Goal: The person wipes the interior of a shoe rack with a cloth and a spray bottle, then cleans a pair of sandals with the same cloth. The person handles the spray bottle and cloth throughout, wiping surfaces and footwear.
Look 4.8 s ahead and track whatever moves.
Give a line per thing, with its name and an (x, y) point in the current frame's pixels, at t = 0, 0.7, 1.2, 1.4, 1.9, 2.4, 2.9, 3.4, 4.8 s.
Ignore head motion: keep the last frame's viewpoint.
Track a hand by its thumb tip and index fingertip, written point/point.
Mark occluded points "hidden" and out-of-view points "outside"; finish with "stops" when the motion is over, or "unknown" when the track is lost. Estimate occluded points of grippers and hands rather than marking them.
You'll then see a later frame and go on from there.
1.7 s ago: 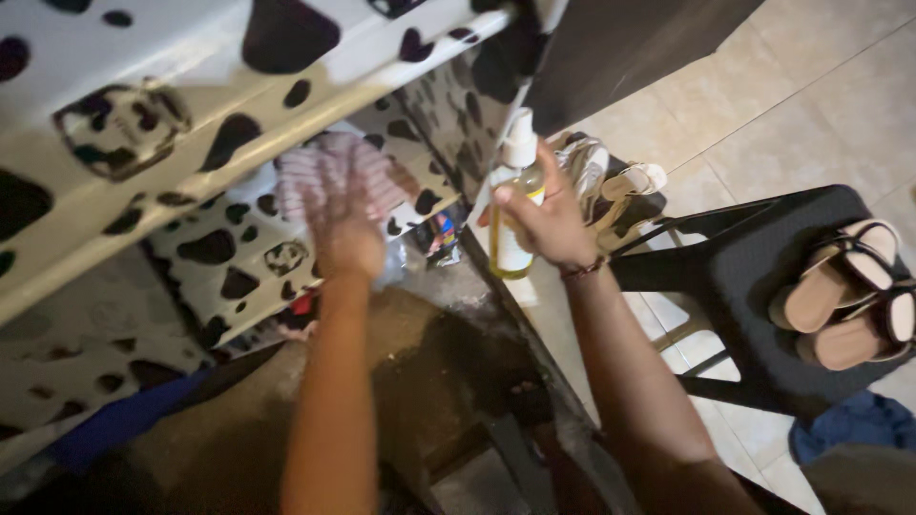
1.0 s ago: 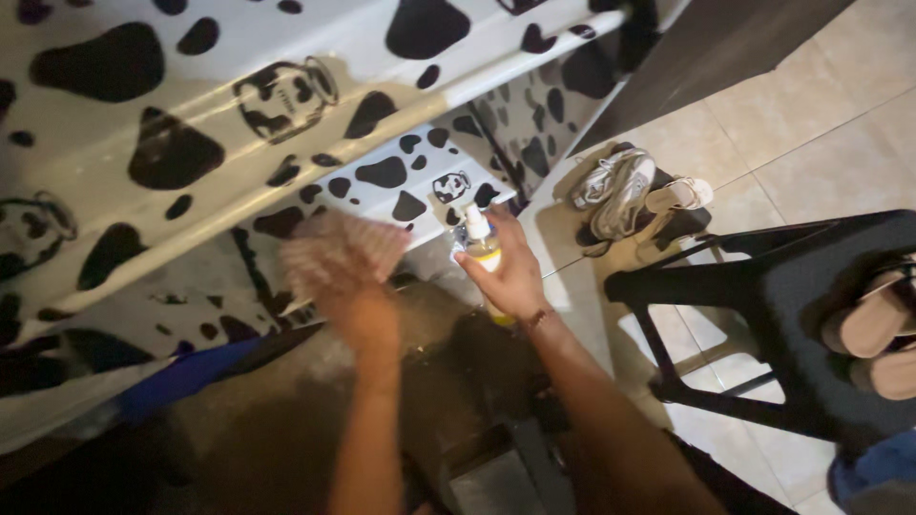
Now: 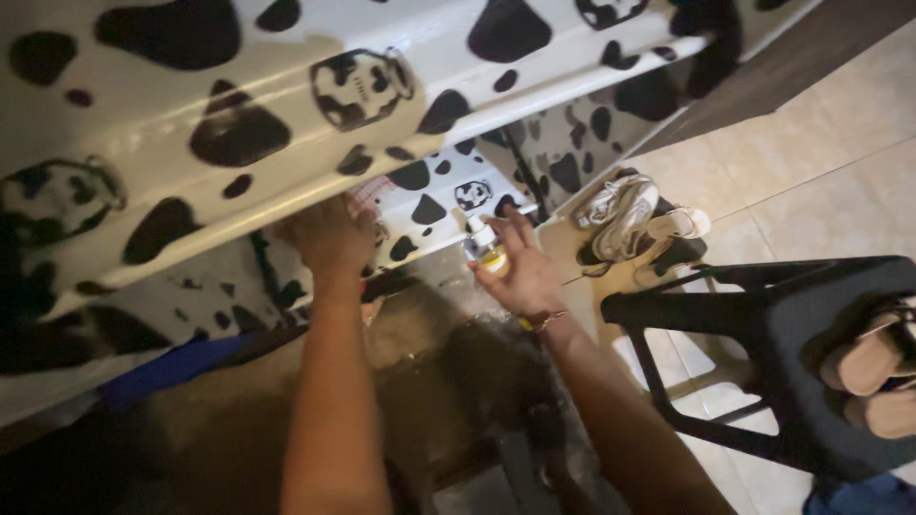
red and white checked cloth: (358, 203) (399, 209) (427, 212) (403, 216) (418, 204) (468, 148) (318, 200) (367, 243) (363, 233)
left hand: (372, 209)/(330, 169) (426, 255)/(421, 210) (452, 261)/(445, 215) (423, 260)/(420, 208) (442, 248)/(441, 202) (474, 165)/(467, 153) (321, 224)/(302, 174) (406, 271)/(381, 230) (400, 277)/(389, 229)

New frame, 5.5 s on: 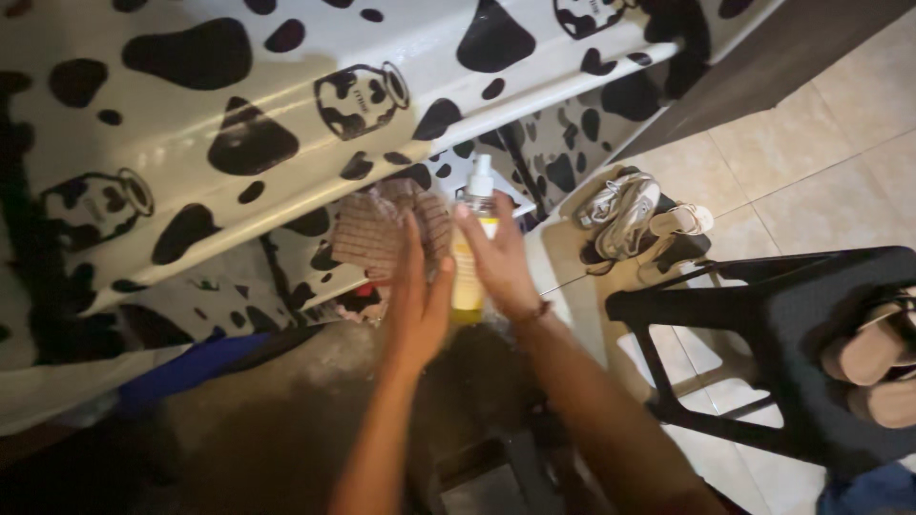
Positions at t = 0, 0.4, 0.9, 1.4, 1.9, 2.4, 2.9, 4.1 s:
red and white checked cloth: (384, 229) (397, 214) (443, 179) (468, 180) (446, 209) (395, 223) (435, 235) (408, 254)
spray bottle of yellow liquid: (474, 243) (332, 250) (359, 264) (354, 270) (356, 274) (346, 274) (354, 275) (355, 275)
left hand: (448, 262)/(405, 214) (373, 252)/(327, 243) (386, 280)/(337, 235) (381, 282)/(328, 232) (384, 286)/(330, 236) (374, 291)/(319, 238) (382, 294)/(328, 240) (382, 296)/(330, 241)
right hand: (464, 215)/(468, 196) (390, 262)/(384, 224) (429, 193)/(451, 153) (461, 195)/(453, 170) (467, 235)/(451, 213) (396, 266)/(379, 245) (423, 264)/(425, 232) (407, 290)/(398, 262)

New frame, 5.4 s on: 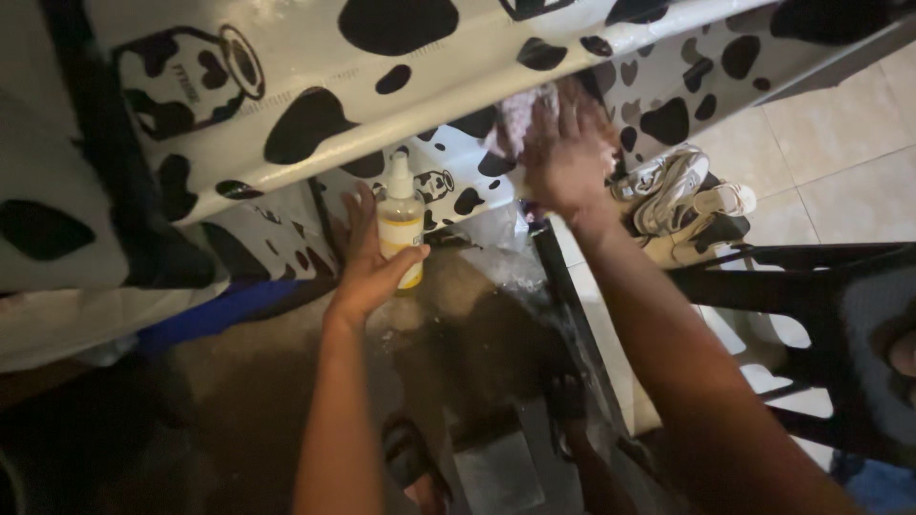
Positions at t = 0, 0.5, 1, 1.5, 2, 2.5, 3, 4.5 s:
red and white checked cloth: (537, 124) (537, 125) (438, 153) (466, 128) (377, 178) (375, 177) (509, 143) (542, 124)
spray bottle of yellow liquid: (401, 226) (403, 236) (403, 233) (401, 252) (379, 274) (384, 274) (413, 258) (437, 241)
left hand: (429, 250)/(368, 183) (429, 257)/(376, 189) (428, 257)/(392, 192) (426, 278)/(387, 213) (408, 300)/(379, 245) (411, 297)/(385, 243) (433, 285)/(404, 230) (452, 282)/(424, 224)
right hand: (530, 140)/(545, 94) (524, 144)/(528, 97) (420, 177)/(401, 141) (425, 143)/(438, 116) (363, 243)/(335, 196) (368, 215)/(342, 177) (496, 172)/(505, 124) (525, 151)/(544, 107)

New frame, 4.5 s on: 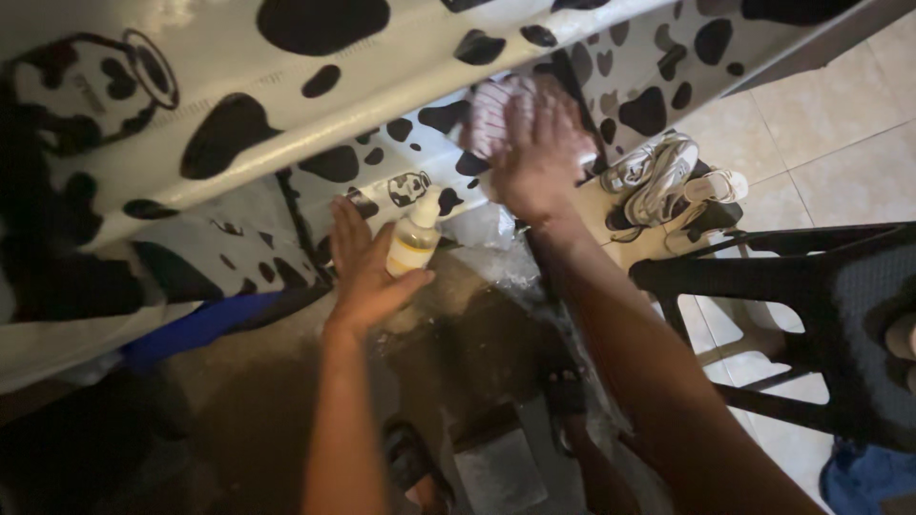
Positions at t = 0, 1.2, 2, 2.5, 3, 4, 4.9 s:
red and white checked cloth: (512, 120) (412, 174) (532, 146) (521, 167) (466, 242) outside outside
spray bottle of yellow liquid: (414, 240) (413, 247) (415, 243) (414, 248) (397, 245) outside outside
left hand: (430, 279)/(401, 223) (423, 283)/(403, 226) (426, 283)/(396, 226) (426, 284)/(396, 227) (416, 285)/(393, 222) outside outside
right hand: (496, 148)/(513, 103) (401, 195)/(377, 155) (518, 177)/(526, 135) (519, 199)/(519, 158) (474, 271)/(459, 241) outside outside

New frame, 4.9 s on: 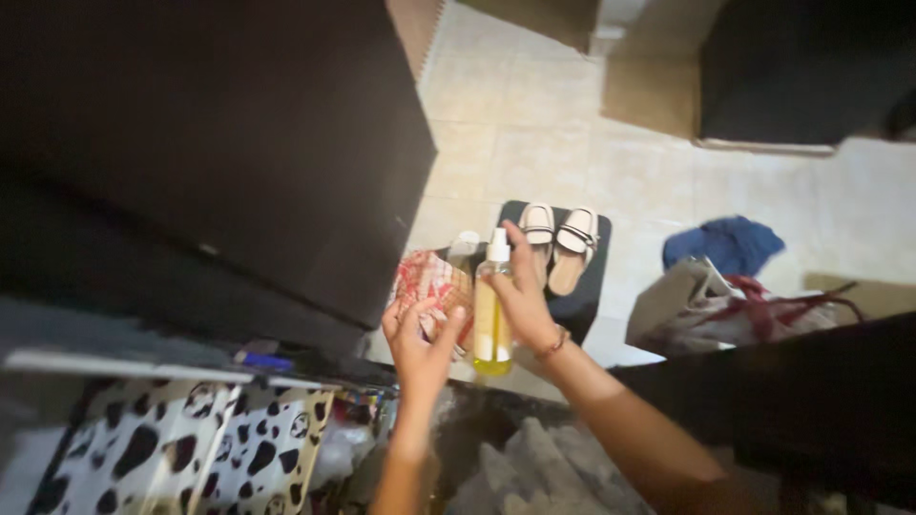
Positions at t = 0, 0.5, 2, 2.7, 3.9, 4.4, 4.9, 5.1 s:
red and white checked cloth: (428, 290) (435, 269) (453, 245) (463, 244) (468, 225) (487, 238) (504, 217) (483, 164)
spray bottle of yellow liquid: (492, 308) (535, 308) (518, 238) (527, 241) (538, 216) stops
cream sandal with black trim: (535, 240) (535, 240) (535, 240) (535, 240) (535, 240) (457, 203) (441, 171) (454, 147)
left hand: (458, 316)/(433, 301) (421, 281)/(420, 265) (443, 248)/(441, 240) (453, 248)/(452, 240) (454, 238)/(436, 224) (436, 249)/(455, 263) (427, 236)/(431, 235) (443, 221)/(448, 221)
right hand: (487, 271)/(506, 219) (547, 255)/(514, 216) (505, 222)/(516, 194) (513, 223)/(527, 196) (475, 227)/(493, 193) (492, 256)/(494, 239) (506, 234)/(512, 214) (486, 198)/(486, 167)

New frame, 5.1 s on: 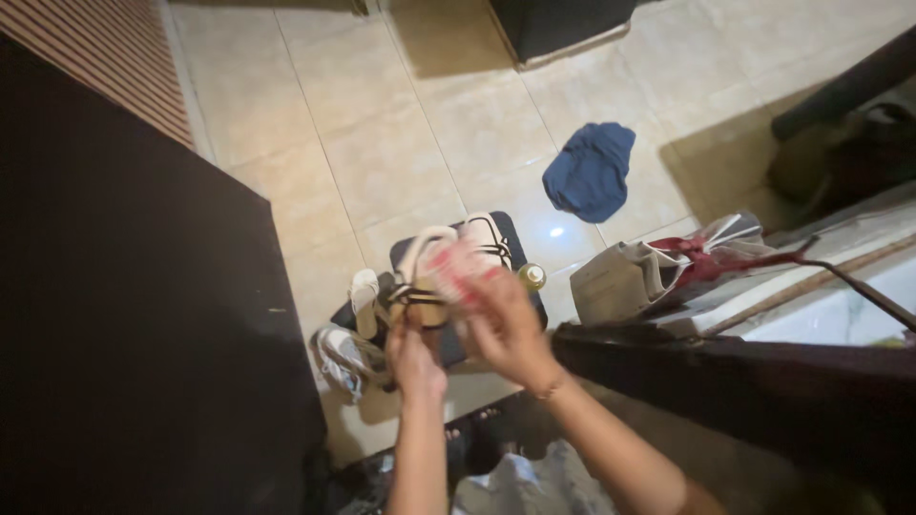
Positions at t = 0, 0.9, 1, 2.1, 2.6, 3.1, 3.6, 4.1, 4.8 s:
red and white checked cloth: (458, 273) (437, 304) (449, 329) (386, 359) (443, 285) (458, 276) (427, 308) (410, 307) (431, 299)
cream sandal with black trim: (419, 286) outside outside outside outside outside outside (394, 504) outside
left hand: (412, 310)/(415, 299) (403, 333)/(409, 319) (391, 333)/(398, 322) (465, 360)/(466, 345) (434, 363)/(437, 348) (383, 325)/(394, 311) (373, 326)/(377, 302) (375, 324)/(378, 299) (350, 332)/(334, 297)
right hand: (475, 318)/(466, 284) (468, 347)/(449, 318) (470, 372)/(455, 353) (467, 386)/(430, 378) (487, 320)/(459, 293) (490, 314)/(465, 272) (460, 351)/(422, 306) (453, 351)/(414, 327) (465, 324)/(434, 296)

